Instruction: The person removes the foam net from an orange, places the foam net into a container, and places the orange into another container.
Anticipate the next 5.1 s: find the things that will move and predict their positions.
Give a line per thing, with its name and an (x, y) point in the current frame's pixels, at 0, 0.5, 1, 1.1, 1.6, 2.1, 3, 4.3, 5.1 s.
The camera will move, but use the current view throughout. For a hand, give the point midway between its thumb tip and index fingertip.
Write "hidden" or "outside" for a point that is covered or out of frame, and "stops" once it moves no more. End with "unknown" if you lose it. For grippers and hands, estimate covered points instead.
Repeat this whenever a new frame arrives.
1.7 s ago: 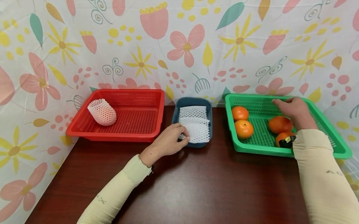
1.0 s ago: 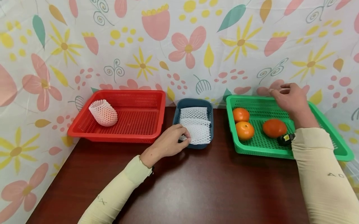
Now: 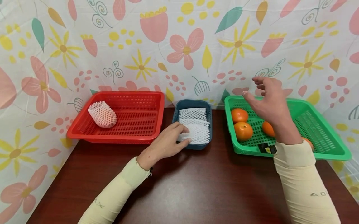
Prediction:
left hand: (195, 137) (192, 134) (186, 129) (184, 128) (176, 126) (163, 123) (146, 117) (134, 106) (126, 104)
right hand: (255, 85) (239, 95) (230, 101) (228, 102) (221, 104) (208, 107) (178, 121) (158, 140) (157, 138)

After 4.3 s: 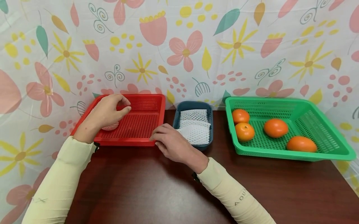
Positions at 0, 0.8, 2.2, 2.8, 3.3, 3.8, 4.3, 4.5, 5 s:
orange: (109, 124) (109, 124) (109, 124) (112, 124) (112, 123) (115, 117) (119, 114) (122, 113) (129, 114)
white foam net sleeve: (109, 126) (109, 126) (109, 126) (116, 125) (116, 124) (121, 117) (127, 115) (131, 114) (140, 115)
left hand: (135, 108) (127, 106) unknown

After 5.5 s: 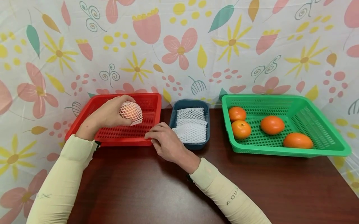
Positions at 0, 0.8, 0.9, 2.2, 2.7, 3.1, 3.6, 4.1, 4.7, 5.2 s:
orange: (130, 113) (137, 113) (137, 113) (156, 119) (158, 119) (162, 118) (167, 118) (175, 122) (180, 123) (185, 121)
white foam net sleeve: (131, 114) (139, 113) (140, 113) (158, 120) (160, 120) (162, 119) (164, 120) (168, 123) (166, 121) (169, 120)
left hand: (139, 113) (147, 112) (148, 112) (169, 120) (171, 121) (174, 120) (177, 120) (180, 123) (176, 124) (172, 122)
right hand: (154, 139) (154, 139) (154, 140) (162, 141) (180, 125) (188, 119) (185, 123) (182, 126) (187, 125) (191, 123)

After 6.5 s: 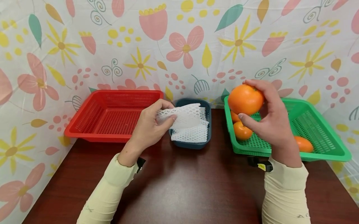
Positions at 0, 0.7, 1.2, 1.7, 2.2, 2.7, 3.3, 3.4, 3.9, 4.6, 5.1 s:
orange: (246, 100) (248, 96) (250, 91) (255, 87) (257, 92) (256, 106) (256, 112) (256, 113) (257, 117) (257, 120) (257, 120)
white foam net sleeve: (183, 116) (189, 116) (193, 117) (196, 123) (196, 126) (196, 127) (195, 127) (196, 127) (195, 125) stops
left hand: (181, 114) (184, 117) (188, 118) (192, 122) (192, 125) (192, 126) (189, 129) (189, 128) (189, 126) stops
right hand: (249, 100) (253, 95) (254, 88) (259, 84) (260, 89) (258, 103) (260, 109) (260, 110) (260, 113) stops

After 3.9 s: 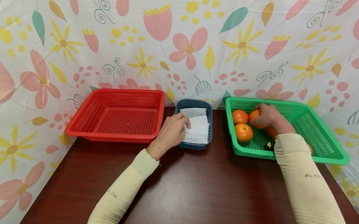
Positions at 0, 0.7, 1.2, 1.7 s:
right hand: (260, 115) (259, 117) (259, 116) (259, 107)

